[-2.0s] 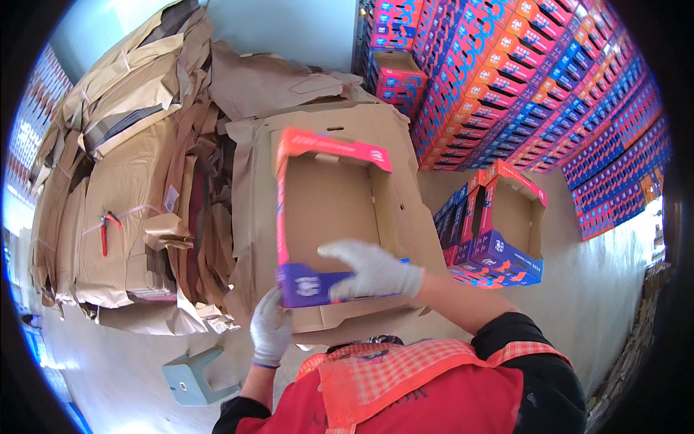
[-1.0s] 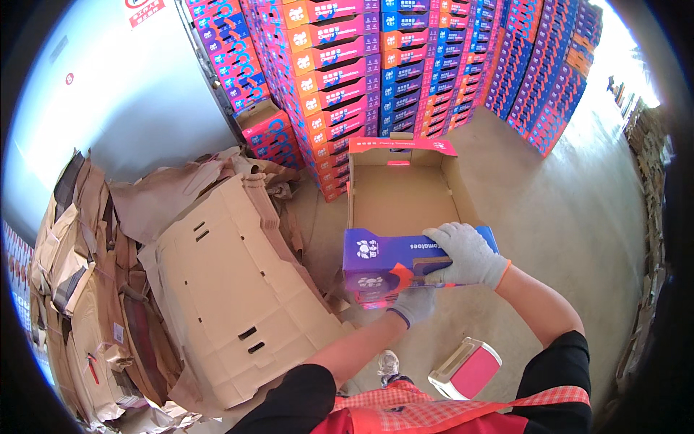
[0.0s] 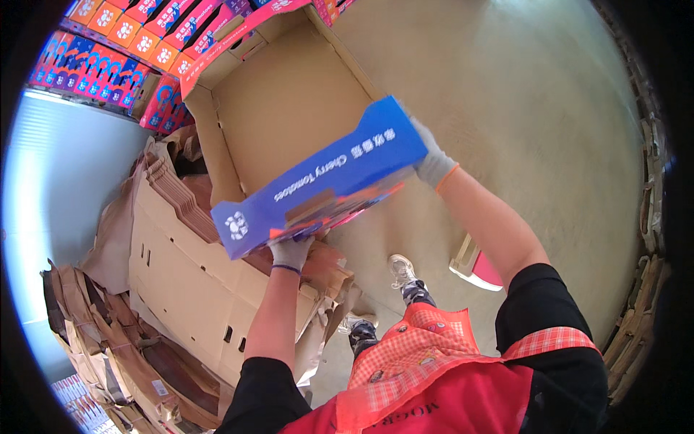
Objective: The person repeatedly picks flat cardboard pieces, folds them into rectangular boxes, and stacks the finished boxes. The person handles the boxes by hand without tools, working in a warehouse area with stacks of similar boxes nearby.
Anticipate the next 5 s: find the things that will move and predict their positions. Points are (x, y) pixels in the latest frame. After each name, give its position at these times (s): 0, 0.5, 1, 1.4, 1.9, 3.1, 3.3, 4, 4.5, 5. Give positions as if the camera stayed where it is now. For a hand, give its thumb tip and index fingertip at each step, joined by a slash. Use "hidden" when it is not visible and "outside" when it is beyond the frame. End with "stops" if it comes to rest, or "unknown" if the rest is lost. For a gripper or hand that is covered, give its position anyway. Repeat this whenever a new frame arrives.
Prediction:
pink and blue cardboard tomato box: (298, 125) (234, 133) stops
pink and blue cardboard tomato box: (195, 282) (195, 282) (206, 305) (204, 309) (196, 324) (179, 318) (160, 330) (166, 368) (170, 373) (164, 330)
left hand: (321, 231)/(310, 213) (268, 315)/(244, 309) (205, 354)/(211, 345) (229, 330)/(212, 329) (248, 379)/(238, 373) (240, 369)/(237, 348) (267, 328)/(270, 324) (199, 370)/(156, 340) (183, 377)/(143, 350) (251, 424)/(201, 418)
right hand: (410, 109)/(390, 117) (366, 288)/(364, 291) (237, 248)/(240, 213) (235, 298)/(224, 279) (272, 302)/(260, 304) (187, 302)/(168, 268) (178, 372)/(131, 350) (143, 329)/(138, 317) (136, 331)/(141, 315) (167, 293)/(163, 282)

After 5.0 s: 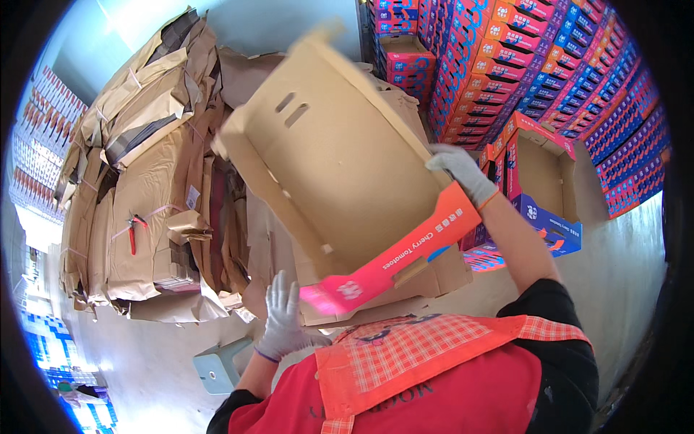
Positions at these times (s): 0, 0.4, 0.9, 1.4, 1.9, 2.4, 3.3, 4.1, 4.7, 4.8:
pink and blue cardboard tomato box: (342, 179) (388, 169) (385, 162) (336, 181) (380, 225) (381, 250) (373, 179) (347, 213) (355, 198) (357, 185)
left hand: (334, 321)/(305, 273) (427, 271)/(411, 210) (451, 275)/(414, 211) (431, 300)/(412, 250) (317, 285)/(328, 273) (340, 345)/(352, 320) (379, 259)/(392, 260) (423, 243)/(389, 187) (344, 269)/(337, 225) (336, 319)/(310, 258)
right hand: (425, 174)/(416, 164) (453, 173)/(448, 168) (385, 228)/(387, 219) (358, 194)/(357, 182) (433, 288)/(430, 278) (445, 310)/(438, 293) (424, 188)/(409, 144) (427, 173)/(440, 172) (390, 176)/(384, 148) (414, 158)/(409, 149)

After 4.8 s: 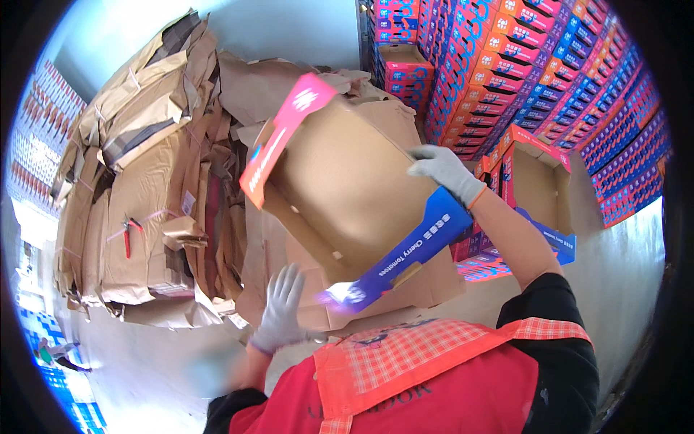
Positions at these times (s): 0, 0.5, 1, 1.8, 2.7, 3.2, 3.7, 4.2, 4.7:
pink and blue cardboard tomato box: (352, 195) (404, 177) (397, 178) (338, 205) (545, 181) (550, 177) stops
pink and blue cardboard tomato box: (293, 250) (293, 250) (293, 250) (293, 250) (293, 250) (293, 250) (329, 218) (346, 213) (364, 230)
left hand: (329, 328)/(305, 269) (432, 273)/(417, 216) (445, 278)/(417, 219) (336, 315)/(322, 290) (532, 273)/(536, 257) (310, 258)/(278, 243) (279, 245)/(292, 247) (326, 239)/(315, 223) (326, 278)/(308, 281)
right hand: (410, 171)/(405, 162) (452, 192)/(453, 177) (383, 223)/(386, 216) (347, 266)/(342, 229) (548, 246)/(554, 213) (432, 236)/(437, 224) (446, 224)/(437, 218) (418, 241)/(413, 222) (428, 251)/(427, 237)

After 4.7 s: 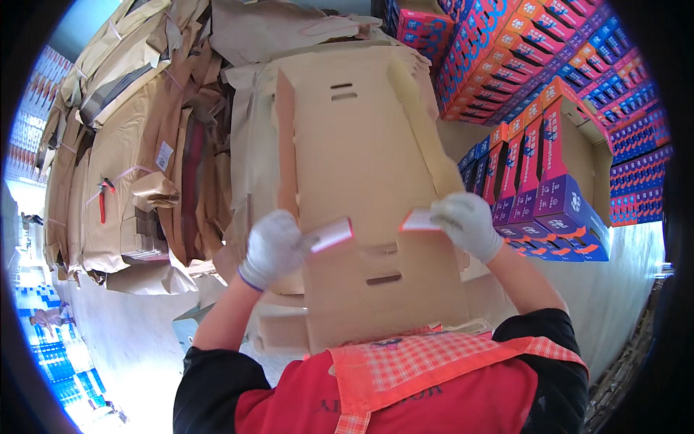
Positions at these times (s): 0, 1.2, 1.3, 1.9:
pink and blue cardboard tomato box: (363, 201) (321, 201) (309, 203) (305, 193)
left hand: (313, 245)/(292, 247) (375, 260)/(377, 253) (390, 270)/(389, 257) (426, 230)/(392, 157)
right hand: (435, 225)/(437, 208) (415, 227)/(403, 165) (403, 179)/(400, 134) (436, 148)/(454, 150)

